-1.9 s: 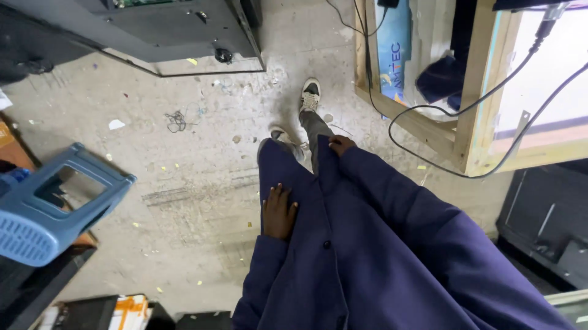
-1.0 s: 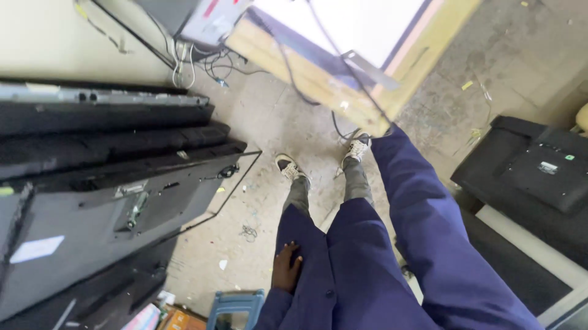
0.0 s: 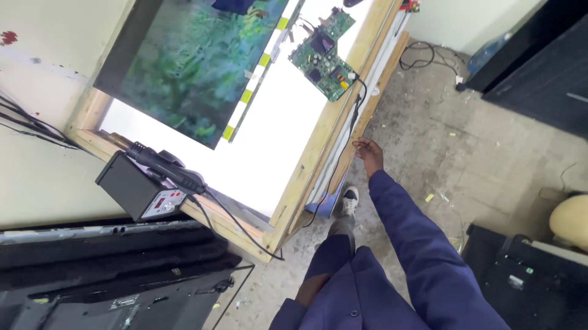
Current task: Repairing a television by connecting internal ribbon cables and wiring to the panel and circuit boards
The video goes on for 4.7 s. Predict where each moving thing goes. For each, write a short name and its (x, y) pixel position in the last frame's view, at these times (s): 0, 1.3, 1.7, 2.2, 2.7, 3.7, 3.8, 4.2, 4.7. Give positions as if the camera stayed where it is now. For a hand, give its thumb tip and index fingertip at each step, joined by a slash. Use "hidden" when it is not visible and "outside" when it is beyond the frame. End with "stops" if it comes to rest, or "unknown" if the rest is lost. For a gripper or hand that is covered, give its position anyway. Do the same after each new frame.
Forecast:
black power cable with white connector: (353, 124) (364, 71) (364, 63) (366, 72) (367, 74) (367, 71) (366, 69) (367, 73) (372, 73)
green L-shaped circuit board: (322, 57) (323, 50) (325, 54) (326, 49) stops
left hand: (328, 276)/(333, 263) (344, 57)/(340, 56) (340, 63)/(341, 65) stops
right hand: (358, 147)/(358, 138) (363, 72)/(364, 73) (357, 63)/(361, 70) (356, 71)/(362, 75) (358, 73)/(362, 75) (357, 69)/(359, 71) (356, 68)/(358, 71) (356, 69)/(361, 72) (363, 69)/(367, 72)

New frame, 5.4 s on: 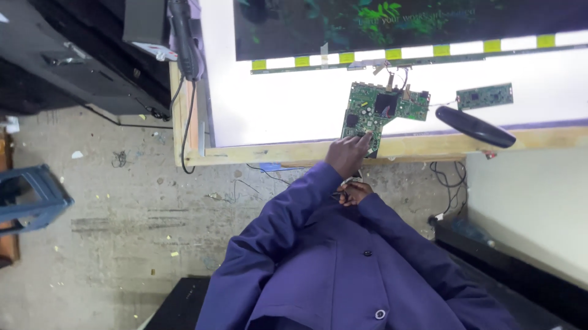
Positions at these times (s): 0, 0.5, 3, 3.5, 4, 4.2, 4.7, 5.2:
black power cable with white connector: (346, 186) (303, 218) outside (107, 315) (154, 202) (163, 176) (187, 153) (189, 148)
green L-shaped circuit board: (379, 109) (356, 118) (356, 118) (356, 118) (356, 118) (356, 118) hidden hidden
left hand: (365, 148)/(370, 134) (292, 224)/(292, 218) unknown
right hand: (343, 185)/(340, 187) (303, 212)/(305, 218) outside outside (107, 202)/(120, 206) (163, 137)/(163, 138) (244, 89)/(253, 89) (247, 69)/(262, 70)

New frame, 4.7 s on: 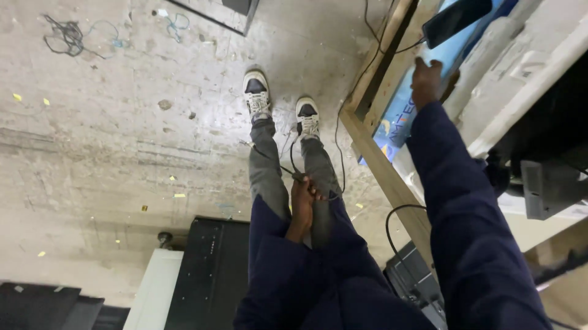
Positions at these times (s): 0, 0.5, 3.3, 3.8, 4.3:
black power cable with white connector: (300, 178) (317, 183) hidden hidden hidden
black smartphone: (457, 20) (450, 20) (406, 109) stops
left hand: (307, 180)/(310, 183) (318, 179)/(319, 193) unknown
right hand: (417, 58)/(429, 63) (440, 6)/(459, 22) (342, 123)/(368, 128) (247, 193)/(245, 181) outside

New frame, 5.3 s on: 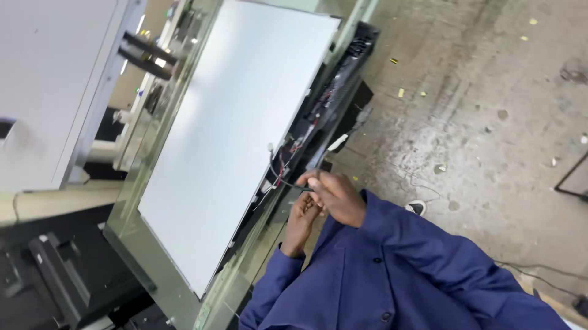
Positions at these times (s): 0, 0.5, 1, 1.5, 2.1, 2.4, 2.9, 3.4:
black power cable with white connector: (308, 186) (270, 198) (286, 171) (293, 141) (293, 135) (269, 132) (252, 149) (261, 163)
large white TV panel: (234, 138) (234, 138) (224, 139) (238, 129) (220, 128) (212, 132) (199, 138) (180, 131)
left hand: (322, 202)/(320, 200) (241, 185)/(258, 180) (265, 178)/(258, 178) (256, 179)/(256, 181) (230, 180)/(220, 183) (211, 181)/(195, 186) (202, 190)/(182, 198) (198, 185)/(172, 190)
right hand: (311, 181)/(299, 181) (277, 178)/(269, 180) (271, 171)/(274, 162) (283, 140)/(278, 132) (284, 135)/(279, 124) (260, 132)/(252, 124) (250, 148)/(248, 154) (244, 157)/(232, 154)

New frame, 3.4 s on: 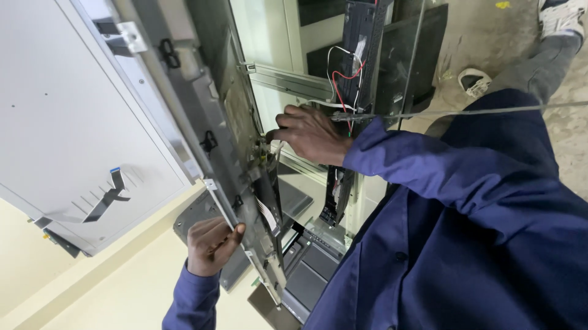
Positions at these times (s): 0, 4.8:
black power cable with white connector: (317, 124) (313, 138)
right hand: (291, 131)/(274, 135) (267, 159)/(272, 158)

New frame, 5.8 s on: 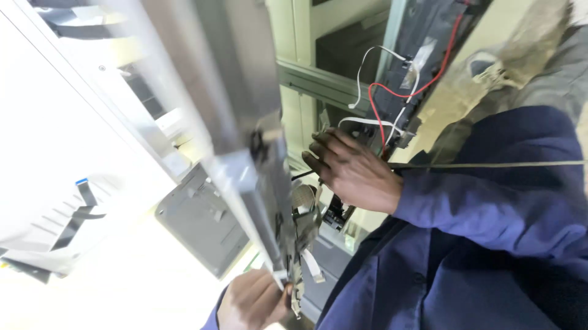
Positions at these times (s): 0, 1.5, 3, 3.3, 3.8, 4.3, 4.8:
black power cable with white connector: (386, 166) (414, 146) (463, 106) (458, 108) (460, 117) (447, 132) (453, 174)
large white TV panel: (234, 138) (325, 44) (366, 55) stops
left hand: (295, 288)/(283, 297) (385, 188)/(377, 184) (430, 234)/(434, 235) (393, 235)/(402, 235) (385, 237)/(396, 231) (394, 238)/(411, 245) (394, 213)/(380, 212)
right hand: (319, 175)/(306, 159) (416, 132)/(410, 110) (455, 107)/(465, 79) (454, 104)/(463, 87) (457, 117)/(468, 105) (448, 133)/(456, 123) (452, 177)/(454, 173)

